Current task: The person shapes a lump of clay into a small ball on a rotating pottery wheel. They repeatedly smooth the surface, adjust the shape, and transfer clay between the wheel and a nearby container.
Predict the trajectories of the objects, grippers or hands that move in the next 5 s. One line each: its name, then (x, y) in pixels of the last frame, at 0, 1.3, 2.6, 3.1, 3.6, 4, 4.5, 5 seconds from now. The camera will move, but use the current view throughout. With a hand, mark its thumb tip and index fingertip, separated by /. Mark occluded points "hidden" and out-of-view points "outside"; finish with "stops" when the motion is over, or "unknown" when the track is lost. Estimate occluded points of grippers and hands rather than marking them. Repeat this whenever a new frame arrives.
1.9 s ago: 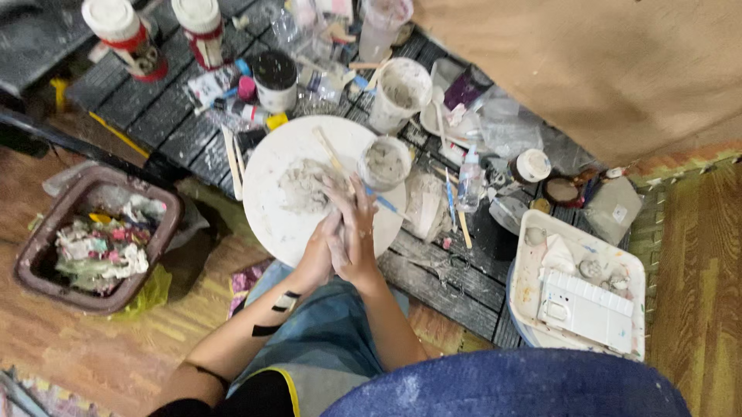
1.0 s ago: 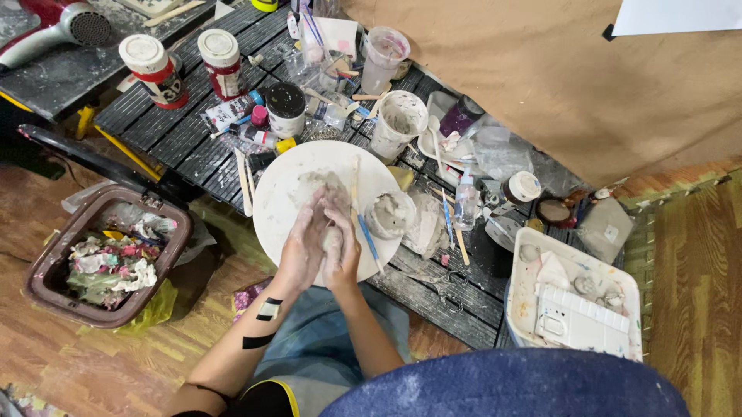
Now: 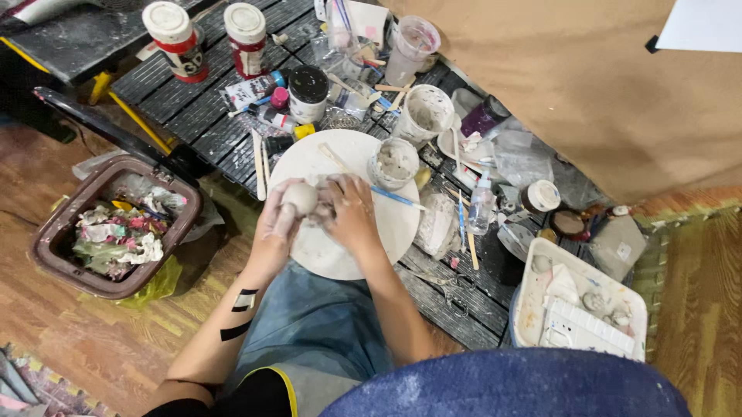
small gray clay ball: (300, 198) (358, 231) (353, 234) (354, 232) (352, 237) (348, 230) (349, 238) (352, 242)
rough gray clay lump: (325, 204) (333, 188) stops
left hand: (295, 204)/(301, 180) (350, 247)/(349, 213) (356, 244)/(352, 221) (352, 245)/(355, 213) (352, 253)/(355, 223) (354, 245)/(348, 218) (351, 253)/(364, 225) (355, 261)/(365, 222)
right hand: (320, 212)/(324, 182) (392, 225)/(345, 200) (354, 245)/(368, 205) (349, 253)/(363, 213) (354, 248)/(359, 223) (372, 233)/(362, 210) (359, 247)/(353, 219) (372, 233)/(352, 223)

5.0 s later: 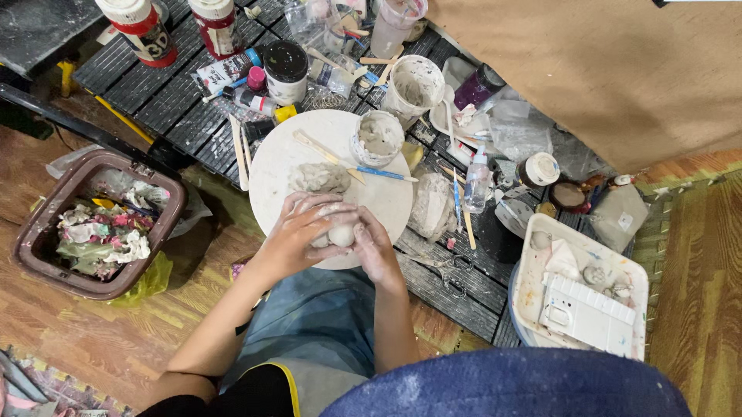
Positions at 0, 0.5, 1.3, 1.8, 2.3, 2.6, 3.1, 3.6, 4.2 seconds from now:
left hand: (345, 254)/(354, 214) (341, 250)/(344, 207) (348, 247)/(347, 209) (355, 256)/(354, 204) (316, 198)/(309, 180) (317, 202)/(308, 177) (355, 205)/(348, 179) (353, 172)/(338, 172) (307, 142)/(316, 133)
right hand: (363, 224)/(342, 213) (345, 241)/(352, 211) (383, 211)/(368, 196) (415, 205)/(412, 201) (329, 189)/(334, 168) (335, 200)/(349, 163) (432, 197)/(422, 175) (418, 195)/(415, 186) (393, 197)/(401, 184)

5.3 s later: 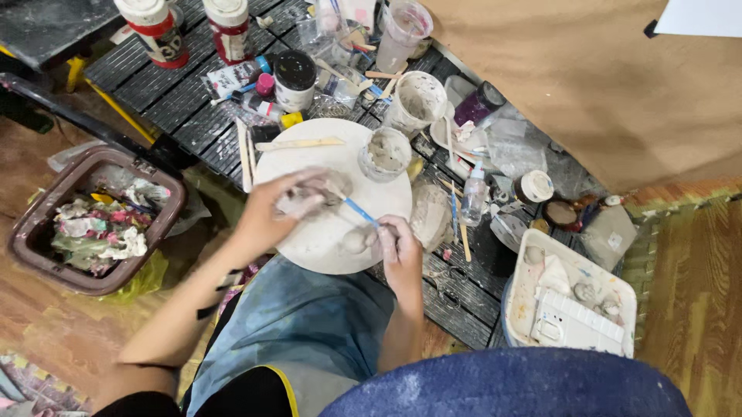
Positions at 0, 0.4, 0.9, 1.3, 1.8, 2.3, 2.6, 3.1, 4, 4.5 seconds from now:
short plastic tub of clay: (385, 154) (385, 154) (385, 154) (385, 154) (385, 154) (385, 154) (385, 154) (385, 154) (385, 154) (292, 165)
blue-handled sculpting tool: (361, 212) (364, 223) (373, 222) (393, 216) (387, 220) (360, 227) (370, 232) (393, 212) (386, 200) (383, 202)
rough gray clay lump: (320, 189) (320, 189) (320, 189) (330, 193) (342, 206) stops
left hand: (318, 203)/(321, 175) (330, 210)/(336, 192) (325, 200)/(326, 189) (331, 204)/(322, 176) (353, 230)/(335, 202) (332, 208)/(336, 196) (336, 216)/(339, 210) (332, 211)/(325, 207) (327, 229)/(321, 206) (294, 187)/(269, 142)
right hand: (385, 231)/(381, 224) (383, 242)/(386, 232) (390, 243)/(390, 236) (407, 240)/(400, 234) (402, 242)/(392, 238) (383, 249)/(378, 243) (396, 245)/(389, 242) (411, 228)/(415, 223) (352, 183)/(351, 180) (351, 183)/(353, 182)

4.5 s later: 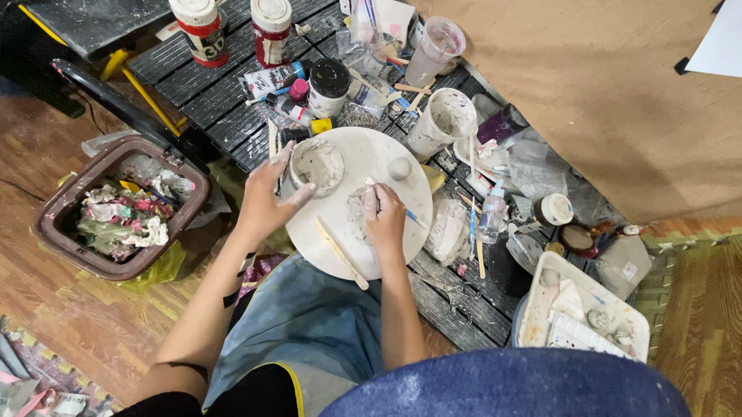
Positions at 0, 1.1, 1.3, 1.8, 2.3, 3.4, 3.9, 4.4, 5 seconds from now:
blue-handled sculpting tool: (403, 210) (402, 209) (402, 209) (402, 207) (405, 207) (408, 207) (407, 206) (409, 205) (404, 194)
left hand: (315, 189)/(294, 143) (312, 192)/(288, 144) (315, 188)/(289, 141) (297, 159)/(295, 140) (303, 154)/(303, 142) (306, 142)/(300, 141) (318, 145)/(305, 141) (329, 182)/(327, 159) (335, 200)/(298, 132)
right hand: (369, 188)/(371, 187) (369, 189)/(371, 184) (369, 188)/(370, 183) (368, 188)/(369, 184) (367, 189)/(368, 185) (367, 189)/(367, 188) (367, 190)/(368, 187) (368, 190)/(367, 184) (346, 182)/(344, 165)

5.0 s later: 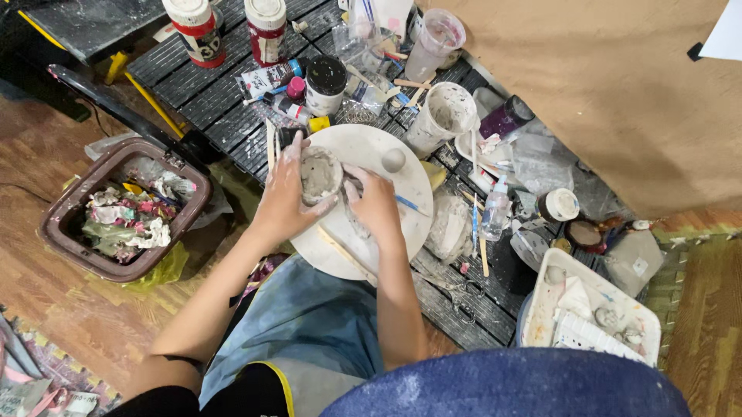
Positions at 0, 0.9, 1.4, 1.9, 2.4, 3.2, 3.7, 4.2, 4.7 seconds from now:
short plastic tub of clay: (318, 177) (313, 178) (314, 177) (316, 176) (315, 185) (315, 191) (316, 191) (315, 191) (306, 188)
left hand: (335, 200)/(296, 132) (336, 201)/(295, 140) (336, 200)/(295, 142) (330, 202)/(297, 145) (322, 214)/(302, 165) (318, 221)/(294, 164) (281, 185)/(285, 162) (306, 229)/(292, 162) (312, 221)/(277, 158)
right hand: (346, 183)/(344, 165) (344, 182)/(343, 172) (345, 181)/(341, 173) (349, 181)/(346, 170) (354, 175)/(352, 171) (360, 175)/(357, 172) (361, 174)/(358, 171) (333, 234)/(332, 224) (330, 230)/(335, 221)

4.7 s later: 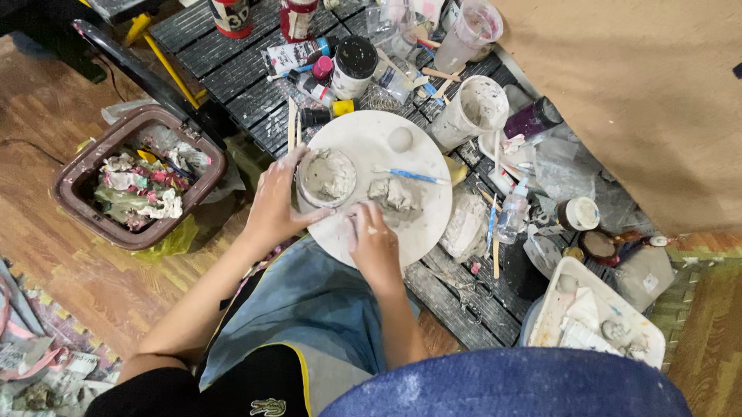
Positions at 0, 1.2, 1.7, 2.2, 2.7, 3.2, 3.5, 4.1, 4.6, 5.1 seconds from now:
short plastic tub of clay: (326, 178) (340, 217) (333, 198) (336, 193) (333, 196) (334, 205) (314, 200) (310, 196) (312, 199) (314, 203)
left hand: (330, 212)/(301, 145) (331, 242)/(330, 208) (299, 233)/(324, 220) (285, 223)/(310, 212) (311, 227)/(313, 208) (338, 241)/(304, 175) (332, 232)/(287, 163) (332, 222)/(278, 161) (333, 226)/(282, 164) (334, 231)/(286, 168)
right hand: (347, 222)/(352, 214) (325, 249)/(376, 184) (318, 224)/(370, 171) (318, 218)/(373, 167) (316, 222)/(368, 172) (380, 225)/(401, 197) (386, 220)/(377, 208) (363, 223)/(361, 201) (356, 214)/(361, 204) (373, 210)/(376, 207)

